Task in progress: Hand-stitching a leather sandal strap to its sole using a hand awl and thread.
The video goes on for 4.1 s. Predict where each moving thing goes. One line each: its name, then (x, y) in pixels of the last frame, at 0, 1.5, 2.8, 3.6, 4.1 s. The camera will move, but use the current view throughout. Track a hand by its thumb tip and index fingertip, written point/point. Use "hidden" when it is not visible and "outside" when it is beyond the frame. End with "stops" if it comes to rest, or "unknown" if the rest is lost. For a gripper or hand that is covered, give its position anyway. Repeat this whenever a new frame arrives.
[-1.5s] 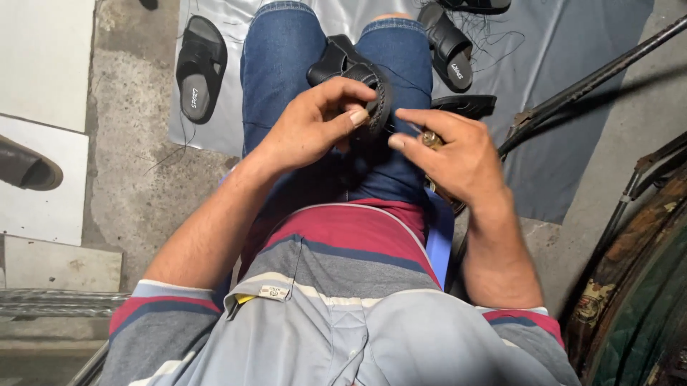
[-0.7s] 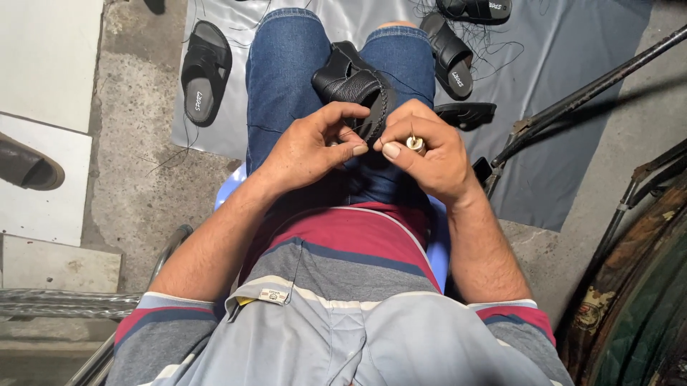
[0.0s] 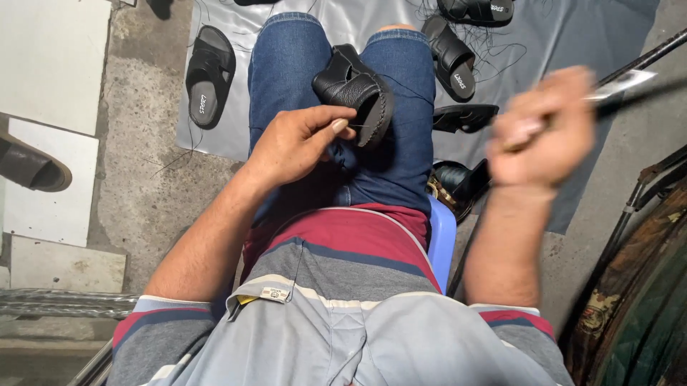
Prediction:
black leather sandal: (354, 90) (353, 89) (360, 90) (370, 90) (361, 91)
brass-handled stitching awl: (526, 129) (436, 155) (417, 135) (426, 138) (416, 138)
black stitching thread: (367, 127) (389, 141) (276, 118) stops
left hand: (342, 126)/(354, 115) (371, 145)/(376, 108) (389, 135)/(390, 127) (402, 137)/(404, 133) (394, 138)/(397, 131)
right hand: (538, 93)/(543, 79) (404, 152)/(400, 151) (426, 143)/(407, 124) (435, 142)/(416, 126) (421, 136)/(406, 128)

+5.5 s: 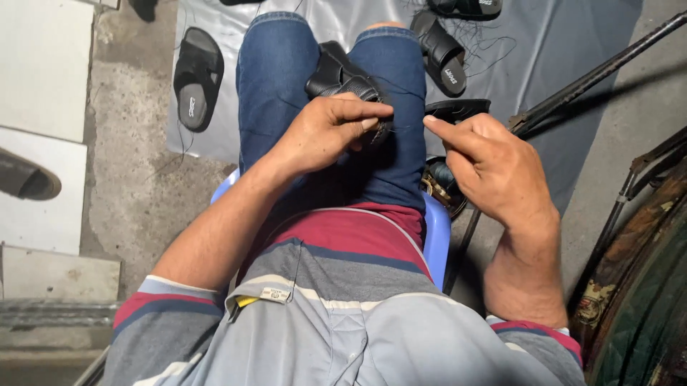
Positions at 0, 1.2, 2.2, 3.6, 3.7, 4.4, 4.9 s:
black leather sandal: (347, 86) (344, 119) (340, 88) (337, 87) (337, 87) (337, 87) (343, 87)
brass-handled stitching awl: (445, 139) (382, 176) (360, 172) (418, 132) (395, 137) (385, 137) (385, 136)
black stitching thread: (406, 128) hidden hidden (375, 137) (373, 136) (360, 134) (361, 132)
left hand: (376, 123)/(393, 112) (343, 147)/(341, 112) (337, 156)/(329, 140) (290, 138)/(278, 107) (304, 130)/(297, 98) (298, 125)/(309, 108) (326, 123)/(326, 132)
right hand: (457, 150)/(426, 122) (348, 177)/(363, 141) (343, 178)/(354, 147) (398, 135)/(395, 115) (378, 144)/(375, 121) (368, 138)/(371, 137) (370, 139)/(373, 137)

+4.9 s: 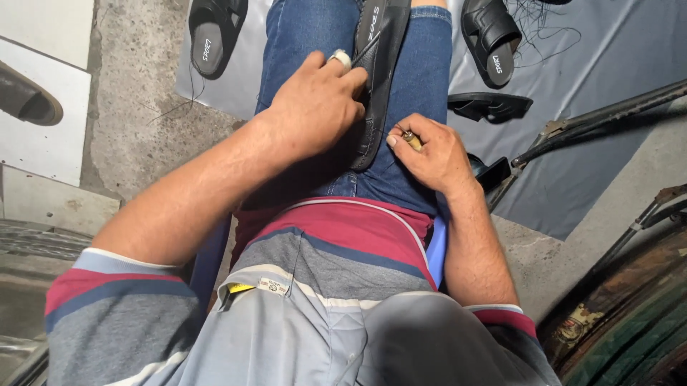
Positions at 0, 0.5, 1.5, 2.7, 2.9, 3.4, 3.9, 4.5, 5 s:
brass-handled stitching awl: (412, 139) (414, 139) (394, 130) (381, 126) stops
black stitching thread: (386, 131) (385, 130) hidden hidden (344, 131) (365, 114) (370, 117) stops
left hand: (350, 114)/(348, 121) (352, 121)/(351, 115) (363, 140)/(360, 111) (327, 130)/(338, 128) (327, 138)/(329, 135) (353, 119)/(358, 101) (361, 130)/(376, 95) (354, 121)/(347, 100) (356, 129)/(381, 98)
right hand: (395, 140)/(399, 138) (396, 138)/(399, 138) (404, 136)/(384, 121) (382, 133)/(380, 124) (382, 135)/(380, 123) (380, 137)/(381, 122) (388, 141)/(384, 127) (377, 137)/(380, 123) (383, 139)/(381, 125)

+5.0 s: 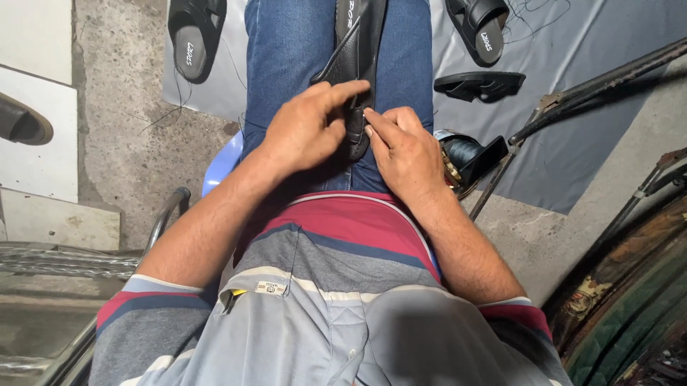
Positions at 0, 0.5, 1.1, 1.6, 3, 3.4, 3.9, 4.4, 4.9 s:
brass-handled stitching awl: (366, 119) (370, 123) (374, 127) (366, 120) (372, 124) (368, 120) (374, 126) (367, 124) (376, 131)
left hand: (341, 123)/(363, 89) (344, 116)/(335, 90) (337, 109)/(332, 91) (335, 126)/(361, 92) (342, 131)/(339, 99) (331, 120)/(330, 102) (308, 135)/(312, 121) (347, 121)/(352, 112) (337, 110)/(333, 89)

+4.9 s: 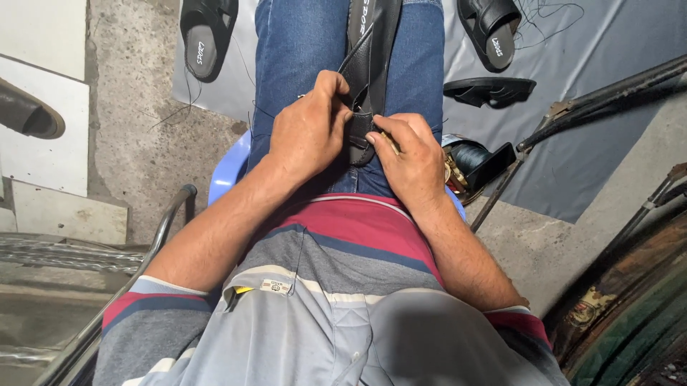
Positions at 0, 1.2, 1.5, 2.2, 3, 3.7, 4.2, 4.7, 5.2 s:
brass-handled stitching awl: (384, 136) (441, 141) (416, 133) (677, 131) (410, 122) (419, 136) (400, 120) (389, 118) (389, 122)
black stitching thread: (363, 107) (401, 136) (377, 123) (486, 122) (374, 113) (374, 121) hidden hidden hidden
left hand: (346, 114)/(343, 93) (376, 122)/(384, 116) (361, 125)/(367, 119) (345, 150)/(350, 143) (347, 118)/(356, 73) (320, 118)/(339, 105) (353, 131)/(344, 99) (372, 144)/(345, 126) (369, 145)/(344, 131)
right hand: (371, 133)/(376, 119) (417, 157)/(422, 87) (386, 126)/(388, 143) outside (385, 115)/(381, 109) (392, 136)/(388, 127) (407, 129)/(388, 111) (404, 117)/(378, 113) (398, 122)/(376, 116)

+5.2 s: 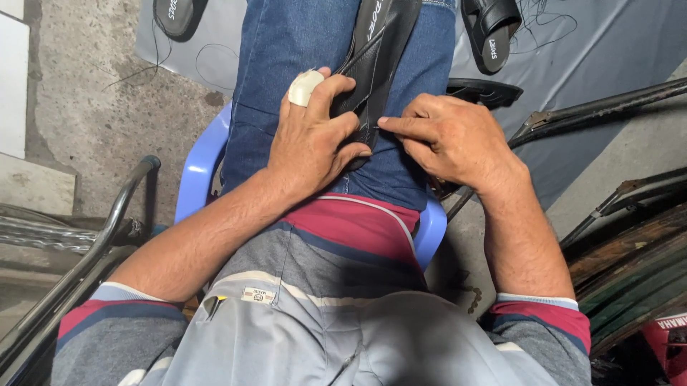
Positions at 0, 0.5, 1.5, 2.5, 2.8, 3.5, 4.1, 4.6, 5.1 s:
brass-handled stitching awl: (395, 131) (394, 131) (390, 133) (385, 134) (385, 132) (384, 134) (380, 130) (386, 133) (396, 150)
black stitching thread: hidden hidden hidden (345, 121) (379, 113) (378, 97) (368, 116) (369, 116) (375, 132)
left hand: (371, 151)/(346, 134) (370, 147)/(342, 134) (375, 140)/(351, 133) (315, 146)/(313, 140) (373, 130)/(380, 121) (351, 134)/(377, 119) (356, 122)/(359, 96) (360, 127)/(358, 108) (357, 127)/(384, 95)
right hand: (404, 132)/(382, 122) (406, 131)/(382, 121) (398, 137)/(384, 123) (384, 136)/(379, 126) (384, 138)/(377, 127) (382, 142)/(380, 127) (378, 138)/(378, 122) (378, 129)/(379, 117) (412, 160)/(393, 137)

